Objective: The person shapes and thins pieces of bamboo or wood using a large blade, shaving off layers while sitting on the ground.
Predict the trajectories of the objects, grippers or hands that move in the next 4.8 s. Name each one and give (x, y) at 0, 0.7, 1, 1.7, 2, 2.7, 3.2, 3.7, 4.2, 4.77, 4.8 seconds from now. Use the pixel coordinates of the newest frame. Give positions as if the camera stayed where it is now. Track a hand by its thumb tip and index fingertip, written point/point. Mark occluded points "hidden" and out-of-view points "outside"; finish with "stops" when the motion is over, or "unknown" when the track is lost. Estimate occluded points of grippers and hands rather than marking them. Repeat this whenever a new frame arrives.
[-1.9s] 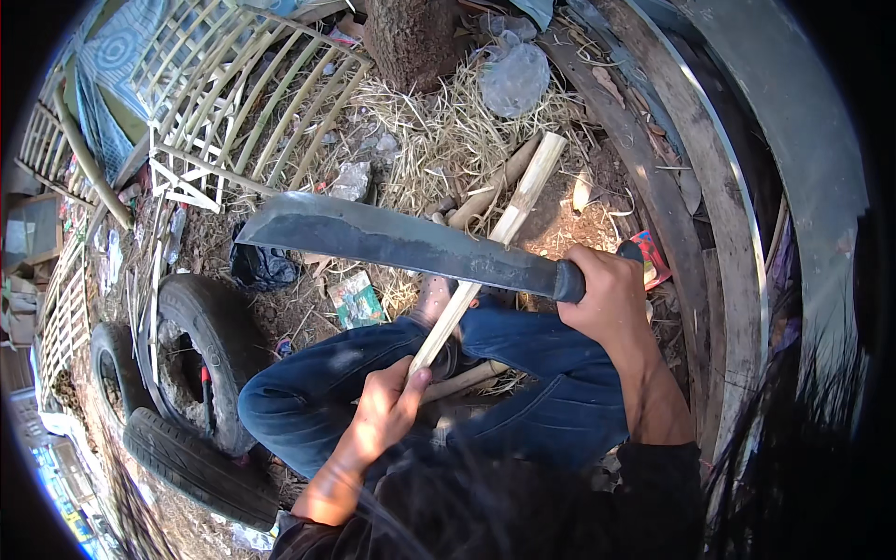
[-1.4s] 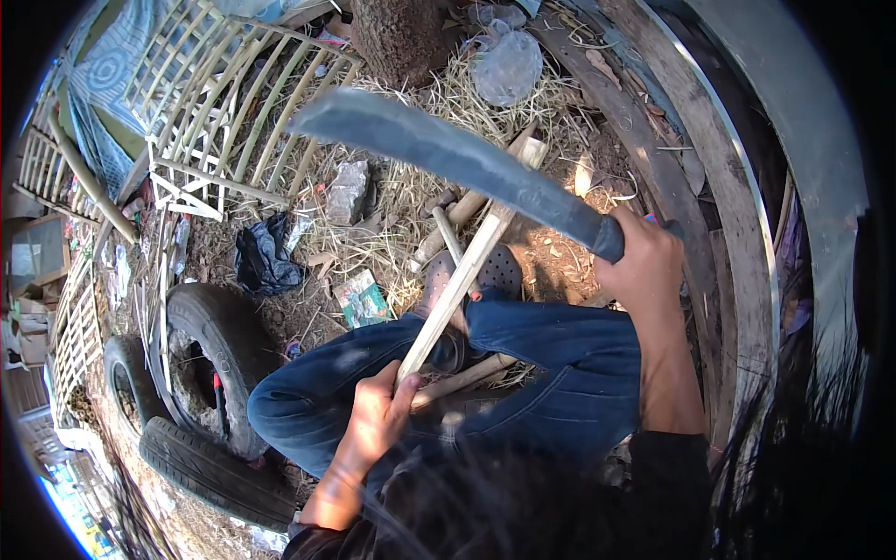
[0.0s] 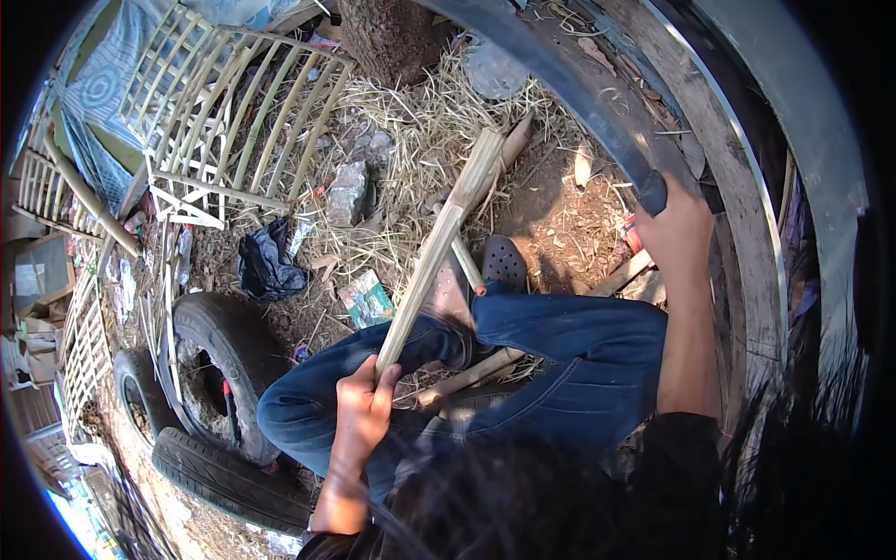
machete with black handle: (574, 92) (445, 289) (472, 230) (574, 107) (585, 105) (580, 130) (572, 100) (556, 73) (434, 223) (553, 84) (559, 86)
flat bamboo strip: (435, 252) (491, 258) (478, 267) (442, 273) (337, 252) (286, 259) (304, 250) (390, 234) (486, 255) (470, 234) (469, 235)
left hand: (395, 364)/(394, 381) (439, 330)/(437, 318) (434, 336)/(428, 330) (415, 321)/(404, 319) (326, 288)/(312, 288) (292, 282)/(276, 288) (306, 283)/(290, 280) (376, 280)/(362, 270) (461, 330)/(449, 318) (434, 333)/(420, 322) (432, 334)/(418, 323)
right hand: (644, 202)/(657, 189) (549, 301)/(550, 272) (585, 263)/(591, 235) (630, 214)/(638, 211) (630, 214)/(640, 213) (628, 209)/(640, 210) (613, 200)/(621, 202) (568, 209)/(585, 205) (523, 271)/(555, 231) (611, 190)/(627, 196) (610, 191)/(626, 197)

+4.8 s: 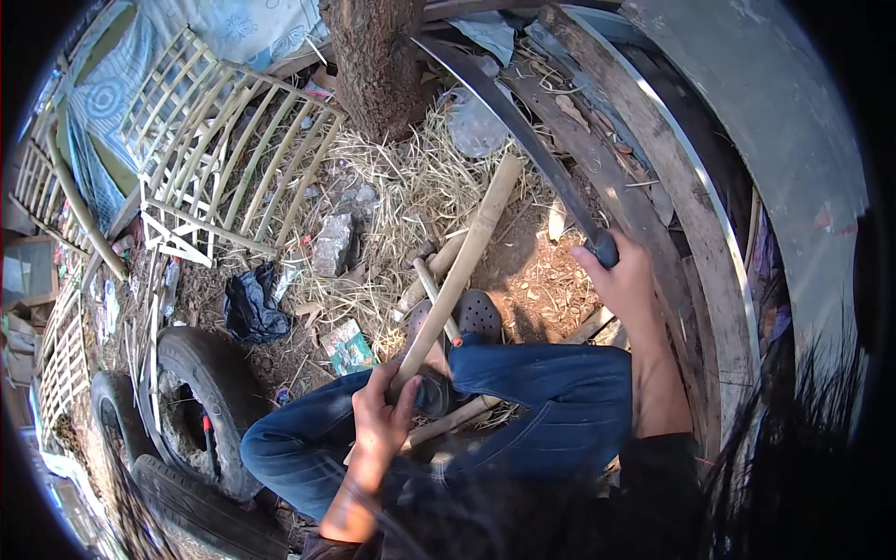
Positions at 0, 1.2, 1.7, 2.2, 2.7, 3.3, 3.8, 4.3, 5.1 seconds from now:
machete with black handle: (536, 151) (471, 204) (459, 220) (295, 253) (310, 278) (301, 292) (199, 324) (191, 318) (205, 318)
flat bamboo strip: (451, 290) (382, 275) (342, 286) (369, 298) (383, 306) (309, 343) (205, 343) (211, 337) (223, 352)
left hand: (415, 379)/(402, 370) (367, 331)/(360, 328) (360, 322)/(348, 320) (369, 328)/(360, 328) (378, 333)/(366, 328) (324, 355)/(306, 352) (215, 352)/(200, 351) (218, 351)/(207, 347) (229, 361)/(220, 359)
right hand: (580, 248)/(596, 252) (514, 328)/(529, 323) (504, 333)/(516, 326) (376, 420)/(385, 408) (382, 411)/(396, 405) (375, 426)/(397, 427) (258, 417)/(275, 414) (254, 403)/(265, 398) (282, 416)/(284, 410)

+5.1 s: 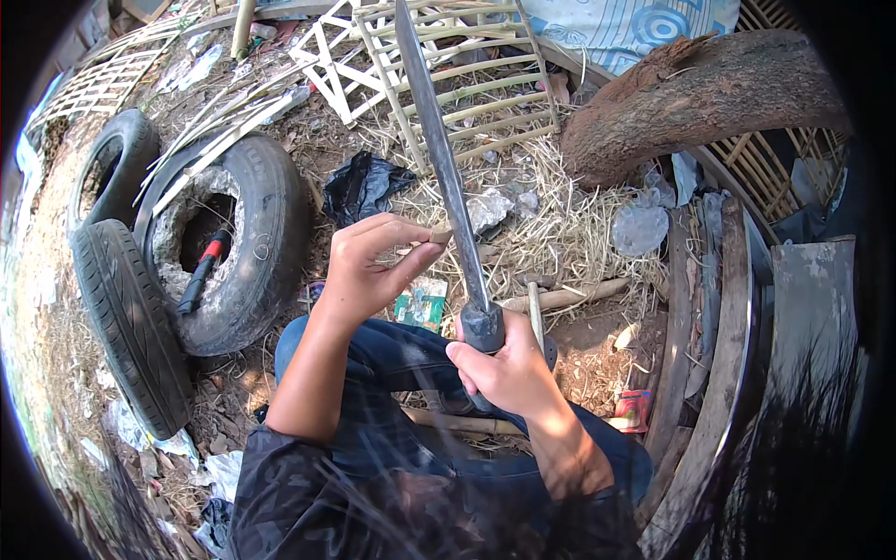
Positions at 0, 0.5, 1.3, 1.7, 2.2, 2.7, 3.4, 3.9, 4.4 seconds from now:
machete with black handle: (451, 189) (459, 184) (496, 191) (459, 167) (455, 170) (462, 175) stops
flat bamboo strip: (438, 235) (446, 240) (452, 230) (454, 236) stops

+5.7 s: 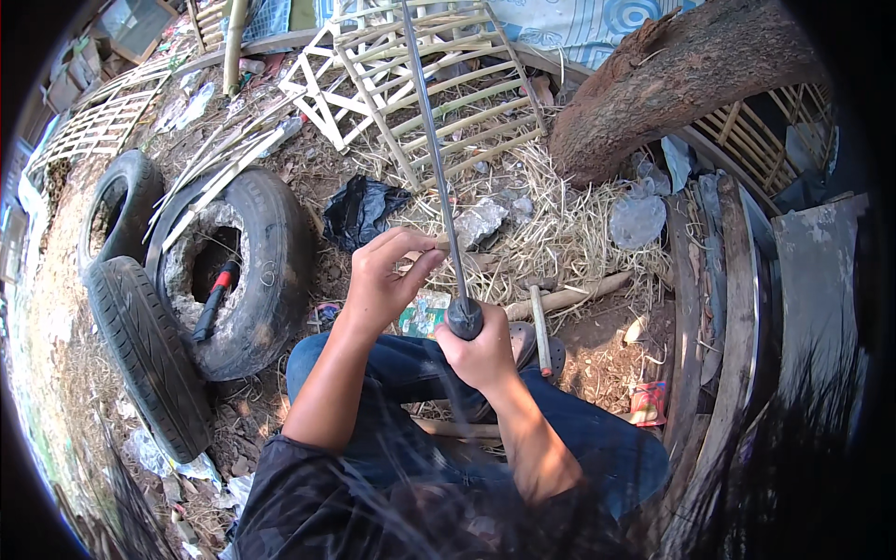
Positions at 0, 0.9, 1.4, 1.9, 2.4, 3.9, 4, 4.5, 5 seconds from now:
machete with black handle: (441, 189) (475, 180) (499, 197) (499, 198) (505, 215) (485, 223) (490, 220) (380, 211) (392, 206)
flat bamboo strip: (440, 244) (453, 243) (451, 252) (453, 264) (456, 270) (466, 253) (468, 249) (372, 224) (390, 229)
left hand: (431, 256)/(429, 245) (481, 336)/(496, 292) (508, 332)/(512, 304) (510, 331)/(514, 314) (513, 335)/(518, 325) (463, 274)/(457, 260) (460, 270)/(454, 257) (383, 248)/(375, 240) (390, 254)/(380, 244)
right hand: (440, 322)/(452, 332) (463, 308)/(464, 306) (479, 316)/(486, 318) (480, 323)/(482, 324) (492, 325)/(488, 333) (477, 354)/(484, 357) (485, 357)/(493, 366) (402, 343)/(414, 341) (411, 327)/(427, 332)

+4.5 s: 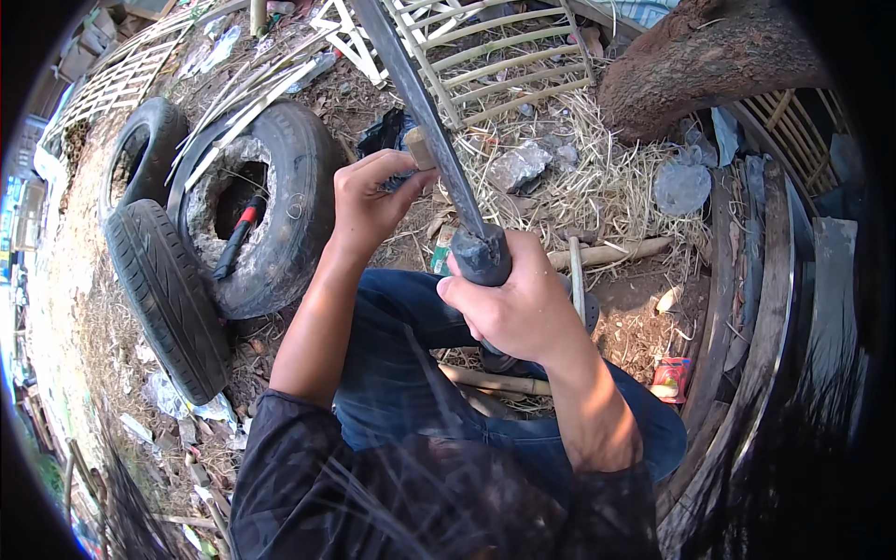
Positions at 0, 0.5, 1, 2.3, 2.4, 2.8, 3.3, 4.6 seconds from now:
machete with black handle: (431, 129) (443, 128) (449, 139) (472, 106) (478, 86) (427, 114) (479, 120) (464, 125)
flat bamboo strip: (417, 148) (436, 156) (445, 167) (457, 156) (461, 141) (437, 160) (469, 160) (416, 170)
left hand: (428, 176)/(420, 166) (435, 184)/(425, 172) (443, 187)/(434, 176) (443, 181)/(437, 173) (443, 171)/(437, 162) (431, 185)/(431, 172) (459, 189)/(455, 178) (525, 291)/(505, 231)
right hand: (445, 281)/(458, 279) (456, 263)/(473, 271) (461, 271)/(478, 278) (475, 252)/(482, 252) (481, 250)/(489, 250) (453, 252)/(463, 262) (482, 255)/(486, 256) (475, 250)/(480, 267)

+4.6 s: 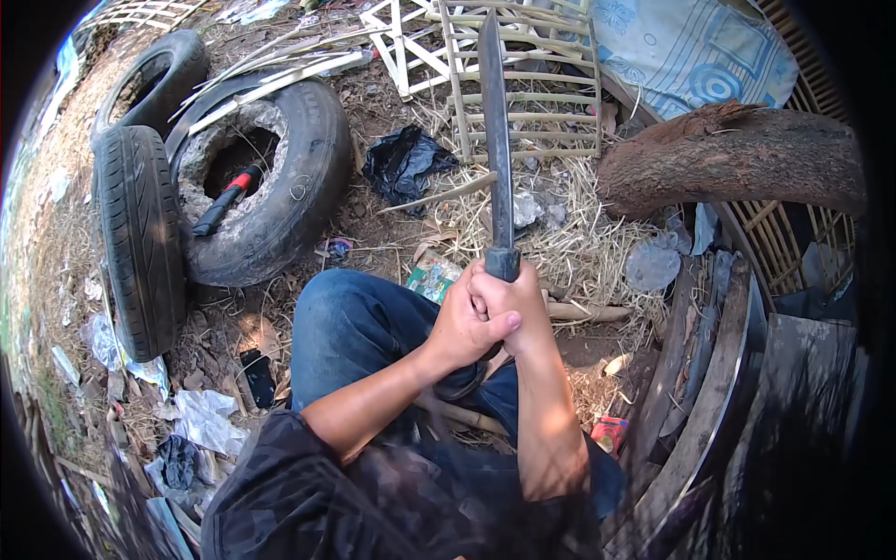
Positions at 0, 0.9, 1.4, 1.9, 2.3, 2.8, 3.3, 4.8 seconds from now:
machete with black handle: (500, 168) (525, 100) (413, 122) (494, 86) (387, 119) (460, 84) (407, 116) (448, 141)
flat bamboo strip: (445, 195) (463, 143) (402, 153) (439, 104) (380, 145) (430, 95) (397, 137) (439, 160)
left hand: (520, 322)/(505, 268) (570, 288)/(542, 236) (445, 240)/(443, 213) (527, 247)/(500, 194) (406, 224)/(414, 213) (507, 245)/(489, 190) (422, 219)/(431, 212) (464, 232)/(464, 226)
right hand: (477, 279)/(478, 295) (499, 228)/(501, 248) (404, 215)/(416, 231) (442, 192)/(447, 207) (380, 206)/(389, 222) (432, 186)/(440, 210) (396, 201)/(404, 216) (439, 220)/(445, 235)

